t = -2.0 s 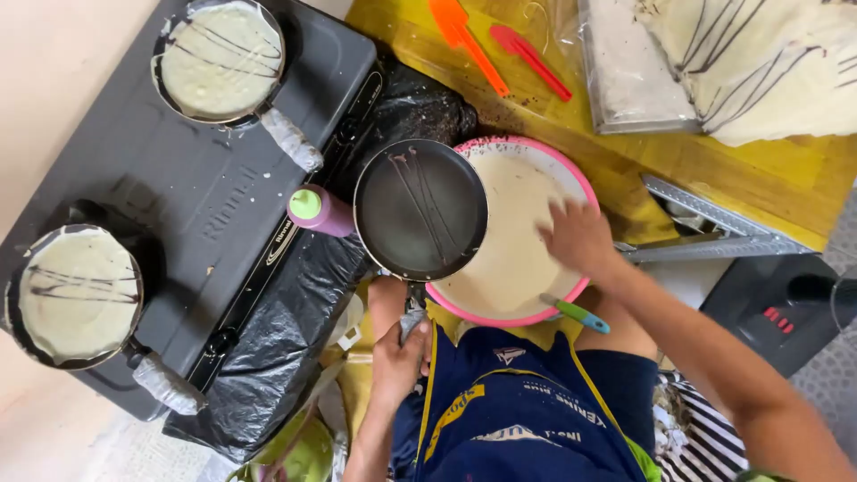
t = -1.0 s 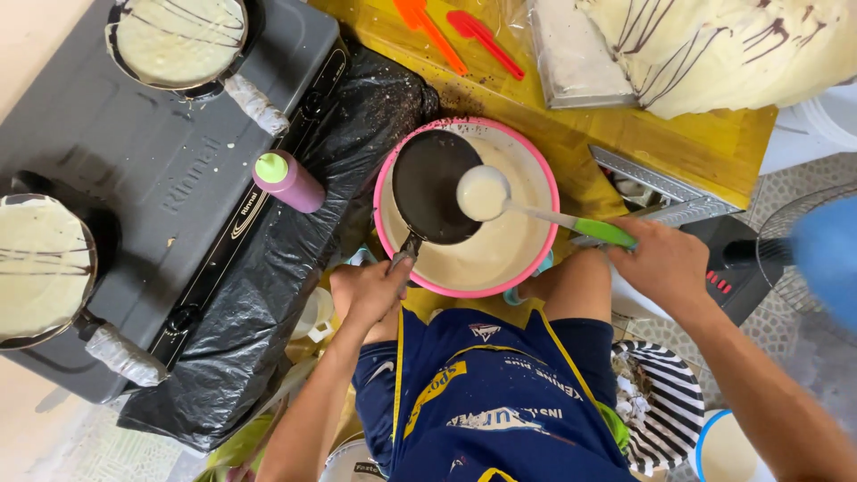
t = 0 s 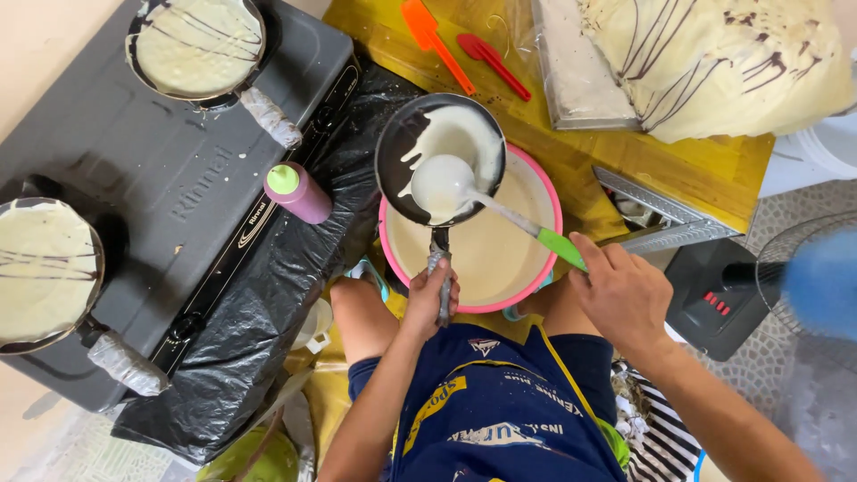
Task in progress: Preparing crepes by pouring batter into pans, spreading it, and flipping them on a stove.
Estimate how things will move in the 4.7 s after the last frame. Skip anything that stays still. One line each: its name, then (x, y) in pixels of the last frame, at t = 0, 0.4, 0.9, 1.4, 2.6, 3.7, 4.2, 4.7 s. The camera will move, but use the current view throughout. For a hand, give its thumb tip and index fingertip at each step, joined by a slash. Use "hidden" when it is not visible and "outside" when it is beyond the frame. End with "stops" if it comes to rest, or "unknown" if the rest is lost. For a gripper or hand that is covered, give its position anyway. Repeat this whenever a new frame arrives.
small black frying pan with wrapped handle: (439, 161) (495, 222) (510, 218) (487, 202) (462, 195) (65, 264) (51, 258) (51, 258)
small black frying pan with wrapped handle: (37, 276) (37, 276) (37, 276) (37, 276) (37, 276) (324, 79) (703, 2) outside
ladle with green handle: (506, 214) (536, 214) (568, 219) (592, 233) hidden (544, 297) stops
left hand: (444, 259)/(454, 277) (462, 277)/(454, 299) (470, 304)/(464, 318) (455, 293)/(452, 312) (425, 294)/(415, 297) (129, 338)/(163, 334) unknown
right hand: (576, 261)/(579, 238) (589, 263)/(593, 241) (623, 281)/(628, 254) (665, 304)/(667, 272) (468, 309)/(469, 277) (446, 194)/(422, 198) (679, 134)/(714, 97) (623, 113)/(636, 101)

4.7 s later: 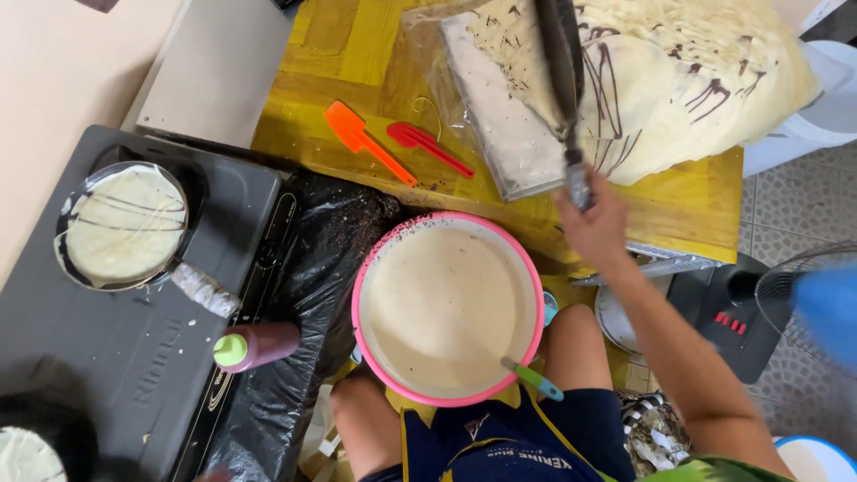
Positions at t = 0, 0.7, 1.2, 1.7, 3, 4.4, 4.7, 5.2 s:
small black frying pan with wrapped handle: (561, 60) outside (386, 386) (486, 360) (399, 347) (370, 304) (413, 289) (471, 329)
ladle with green handle: (528, 376) (528, 376) (528, 376) (528, 376) (518, 343) (424, 354) (451, 373) (509, 319)
purple squeeze bottle with green cap: (257, 345) (267, 348) (473, 408) (582, 396) (247, 377) stops
left hand: (301, 456)/(280, 426) outside outside (466, 465)/(466, 478) (391, 453)/(384, 468) (403, 409)/(421, 418) (412, 389)/(430, 406) (445, 425)/(439, 439)
right hand: (560, 197)/(571, 181) (258, 379)/(288, 311) (447, 439)/(446, 369) (548, 428)/(567, 378) (549, 336)/(546, 335) (529, 365)/(497, 350) (550, 392)/(520, 370) (576, 367)/(570, 331)

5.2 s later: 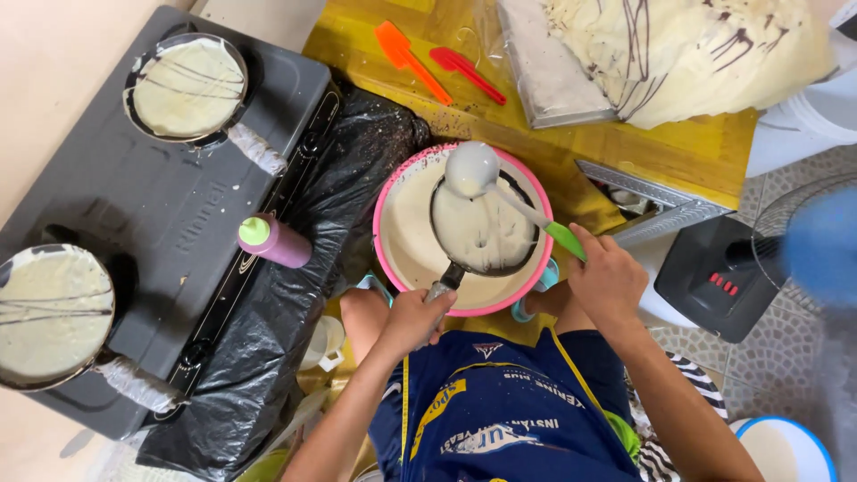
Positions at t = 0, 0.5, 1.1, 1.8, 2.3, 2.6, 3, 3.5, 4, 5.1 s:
small black frying pan with wrapped handle: (485, 224) (499, 215) (441, 219) (449, 215) (413, 223) (374, 151) (192, 91) (195, 93) (198, 107) (198, 107)
small black frying pan with wrapped handle: (186, 88) (186, 88) (186, 88) (186, 88) (186, 88) (183, 72) (443, 19) (695, 20) outside (352, 271)
ladle with green handle: (522, 209) (538, 194) (546, 249) (519, 288) (546, 295) stops
purple squeeze bottle with green cap: (274, 242) (274, 242) (274, 242) (274, 242) (274, 242) (274, 242) (274, 242) (274, 242) (274, 242) (464, 277)
left hand: (452, 297)/(444, 313) (461, 307)/(458, 322) (407, 305)/(382, 316) (401, 297)/(384, 293) (419, 301)/(406, 315) (381, 242)/(389, 259) (251, 145)/(272, 155) (240, 154)/(263, 161) (314, 144)/(254, 153) (371, 371)/(375, 389)
right hand: (577, 259)/(575, 226) (602, 251)/(591, 221) (592, 283)/(590, 263) (539, 324)/(530, 290) (298, 171)/(307, 146) (238, 123)/(239, 130) (536, 128)/(503, 122) (674, 155)/(703, 124) (656, 122)/(679, 94) (419, 292)/(439, 245)

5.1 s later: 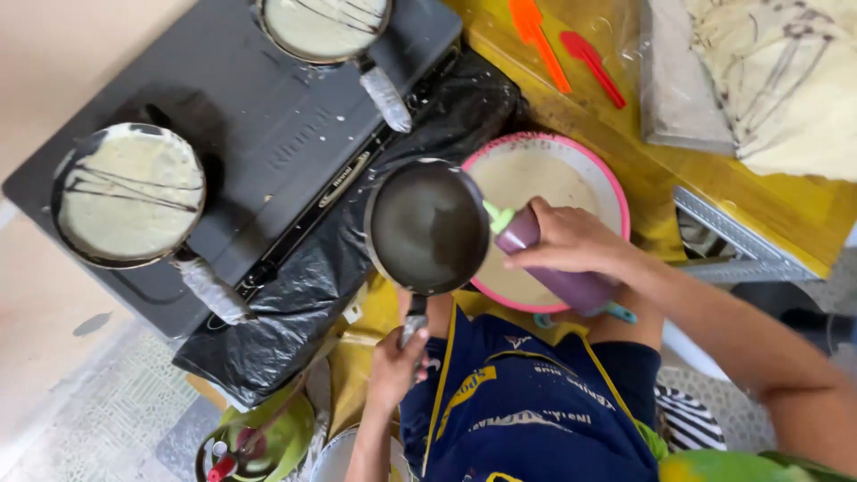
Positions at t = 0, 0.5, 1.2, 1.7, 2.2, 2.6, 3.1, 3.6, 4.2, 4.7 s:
small black frying pan with wrapped handle: (428, 226) (599, 258) (208, 249) (454, 225) (501, 220) (507, 196) (482, 176) (500, 159) (589, 224) (614, 221)
ladle with green handle: (616, 311) (616, 311) (616, 311) (584, 298) (646, 246) (621, 245) (595, 184) (591, 216) (615, 227) (658, 217)
purple squeeze bottle with green cap: (552, 262) (692, 307) (385, 175) (366, 182) stops
left hand: (424, 330)/(422, 348) (545, 331)/(535, 345) (329, 368)/(342, 368) (433, 334)/(428, 350) (457, 296)/(431, 301) (463, 264)/(445, 277) (451, 245)/(451, 269) (496, 262)/(504, 276) (532, 284)/(516, 298) (534, 300)/(520, 311)
right hand: (505, 265)/(530, 224) (649, 312)/(674, 285) (373, 205)/(395, 152) (581, 295)/(586, 291) (689, 268)/(689, 267) (687, 289)/(682, 262) (657, 238)/(651, 211) (668, 269)/(652, 243) (657, 289)/(667, 259) (700, 296)/(712, 270)

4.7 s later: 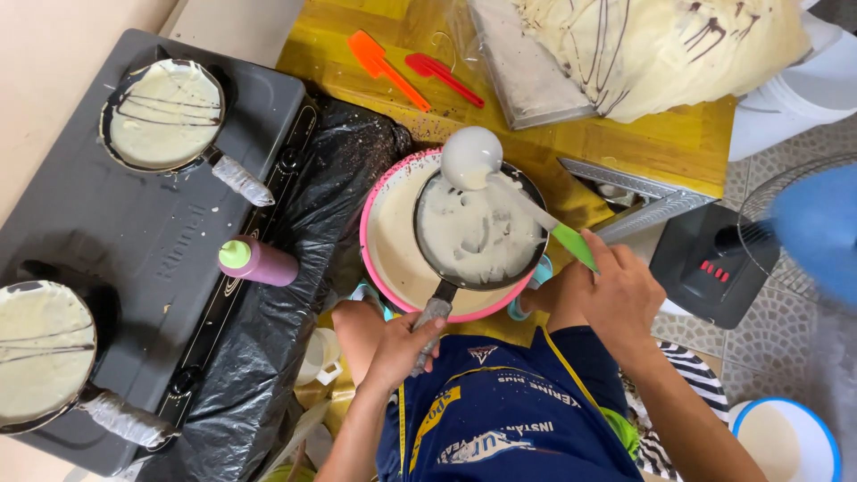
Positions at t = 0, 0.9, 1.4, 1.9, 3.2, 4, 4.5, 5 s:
small black frying pan with wrapped handle: (37, 355) (37, 355) (37, 355) (37, 355) (312, 159) (640, 43) (409, 69) (143, 403)
small black frying pan with wrapped handle: (481, 225) (430, 236) (443, 235) (454, 217) (76, 337) (54, 353) stops
ladle with green handle: (528, 205) (549, 222) (515, 278) (507, 298) (539, 301) stops
left hand: (443, 320)/(439, 333) (406, 322)/(389, 329) (383, 319)/(370, 307) (403, 311)/(391, 304) (136, 402)/(162, 396) unknown
right hand: (588, 265)/(586, 238) (591, 260)/(591, 242) (549, 319)/(537, 283) (501, 316)/(518, 301) (440, 253)/(402, 248) (645, 155)/(672, 119) (508, 202)/(469, 228) (281, 298)/(287, 231)

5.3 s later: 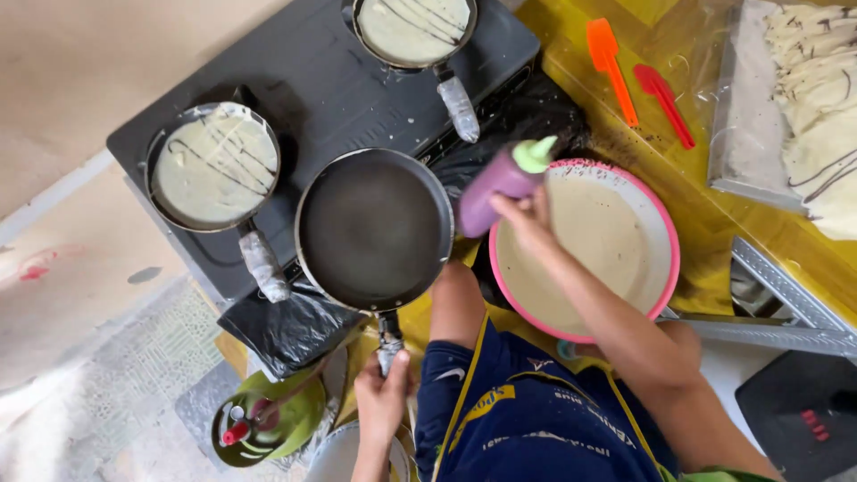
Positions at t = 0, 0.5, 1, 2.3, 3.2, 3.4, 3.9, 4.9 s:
small black frying pan with wrapped handle: (374, 230) (622, 291) (608, 258) (556, 241) (542, 193) (541, 203) (585, 192) (643, 254)
ladle with green handle: (642, 343) (642, 343) (642, 343) (688, 292) (671, 225) (664, 208) (661, 260) (746, 267)
purple squeeze bottle with green cap: (502, 186) (698, 309) (731, 339) (426, 184) stops
left hand: (403, 352)/(406, 379) (559, 356)/(544, 373) (547, 337)/(532, 356) (502, 305)/(474, 304) (512, 254)/(505, 276) (505, 269)/(508, 294) (550, 280)/(549, 301) (570, 324)/(555, 334)
right hand: (489, 202)/(514, 157) (665, 331)/(690, 288) (678, 327)/(714, 310) (714, 316)/(715, 321) (723, 293)/(722, 264) (711, 280)/(716, 250) (722, 328)/(714, 298) (770, 354)/(784, 323)

